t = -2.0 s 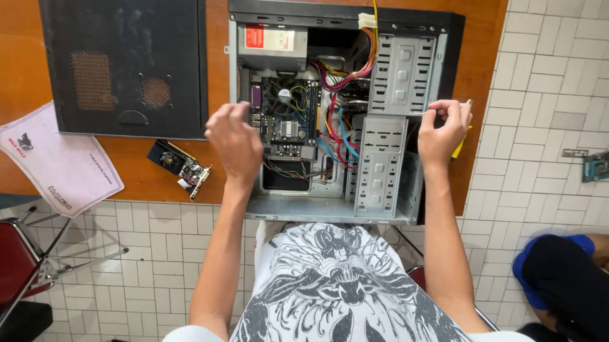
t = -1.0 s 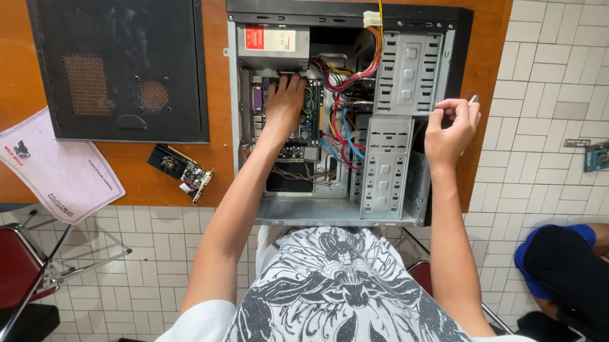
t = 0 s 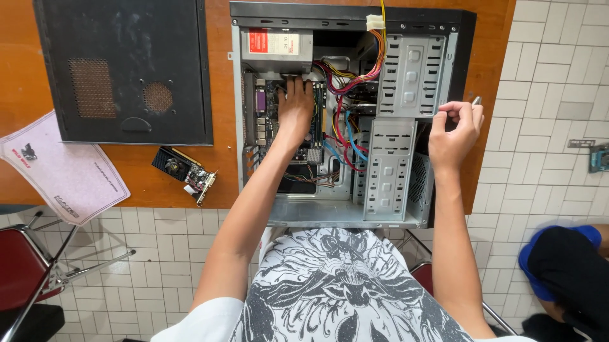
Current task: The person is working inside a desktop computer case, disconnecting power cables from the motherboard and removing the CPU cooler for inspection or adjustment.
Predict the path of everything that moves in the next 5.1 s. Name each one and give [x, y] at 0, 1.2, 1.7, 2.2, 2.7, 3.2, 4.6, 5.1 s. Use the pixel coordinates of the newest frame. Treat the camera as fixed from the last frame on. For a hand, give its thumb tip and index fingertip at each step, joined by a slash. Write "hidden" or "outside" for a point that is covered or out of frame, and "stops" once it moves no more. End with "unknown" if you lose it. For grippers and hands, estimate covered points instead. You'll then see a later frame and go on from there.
multicolored power cable bundle with wide white connector: [380, 49] [380, 49] [380, 49] [380, 49] [380, 49] [380, 49] [375, 45] [296, 84]
left hand: [301, 102]/[307, 86] [281, 146]/[270, 118] [279, 139]/[270, 117] [275, 138]/[269, 116] [266, 122]/[266, 101] [266, 115]/[278, 80] [242, 100]/[225, 77] [241, 103]/[228, 79]
right hand: [444, 113]/[443, 113] [292, 107]/[295, 87] [295, 102]/[295, 78] [294, 105]/[294, 78] [303, 122]/[297, 83] [303, 121]/[296, 84] [362, 53]/[381, 35] [297, 99]/[295, 86]

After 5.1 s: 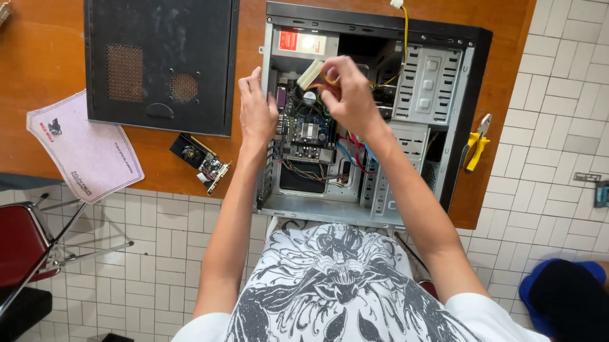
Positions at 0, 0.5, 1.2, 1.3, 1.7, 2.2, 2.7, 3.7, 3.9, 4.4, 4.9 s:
multicolored power cable bundle with wide white connector: [324, 80] [335, 117] [329, 117] [329, 117] [330, 119] [328, 119] [326, 120] [322, 119] [322, 120] [325, 121] [294, 132]
left hand: [268, 94]/[259, 69] [265, 99]/[260, 70] [264, 101]/[260, 71] [265, 102]/[260, 71] [265, 102]/[260, 71] [265, 103]/[260, 73] [266, 104]/[261, 73] [261, 114]/[262, 78] stops
right hand: [325, 91]/[325, 76] [304, 145]/[298, 124] [297, 139]/[294, 127] [298, 139]/[293, 128] [297, 139]/[297, 132] [298, 140]/[299, 135] [298, 132]/[290, 126] [287, 127]/[287, 133] [289, 128]/[288, 133] [289, 131]/[290, 135] [299, 114]/[295, 110]

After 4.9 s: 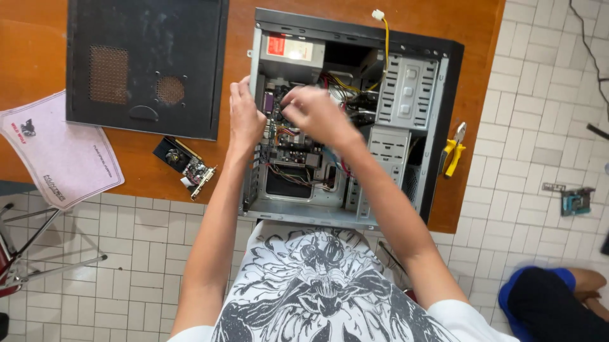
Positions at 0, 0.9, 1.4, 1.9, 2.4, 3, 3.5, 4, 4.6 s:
yellow power cable with small white connector: [387, 36] [298, 81] [331, 113] [334, 110] [332, 109] [330, 109] [330, 111] stops
left hand: [251, 109]/[250, 77] [254, 106]/[250, 77] [256, 101]/[250, 77] [255, 103]/[250, 78] [254, 101]/[251, 77] [262, 107]/[250, 77] [237, 135]/[235, 121] [235, 140]/[240, 129] [225, 158]/[231, 152]
right hand: [287, 111]/[283, 107] [298, 80]/[295, 78] [283, 117]/[287, 121] [286, 117]/[286, 119] [275, 120]/[289, 120] [277, 117]/[283, 122] [278, 119]/[277, 124] [278, 119]/[273, 123] [287, 121]/[278, 119]

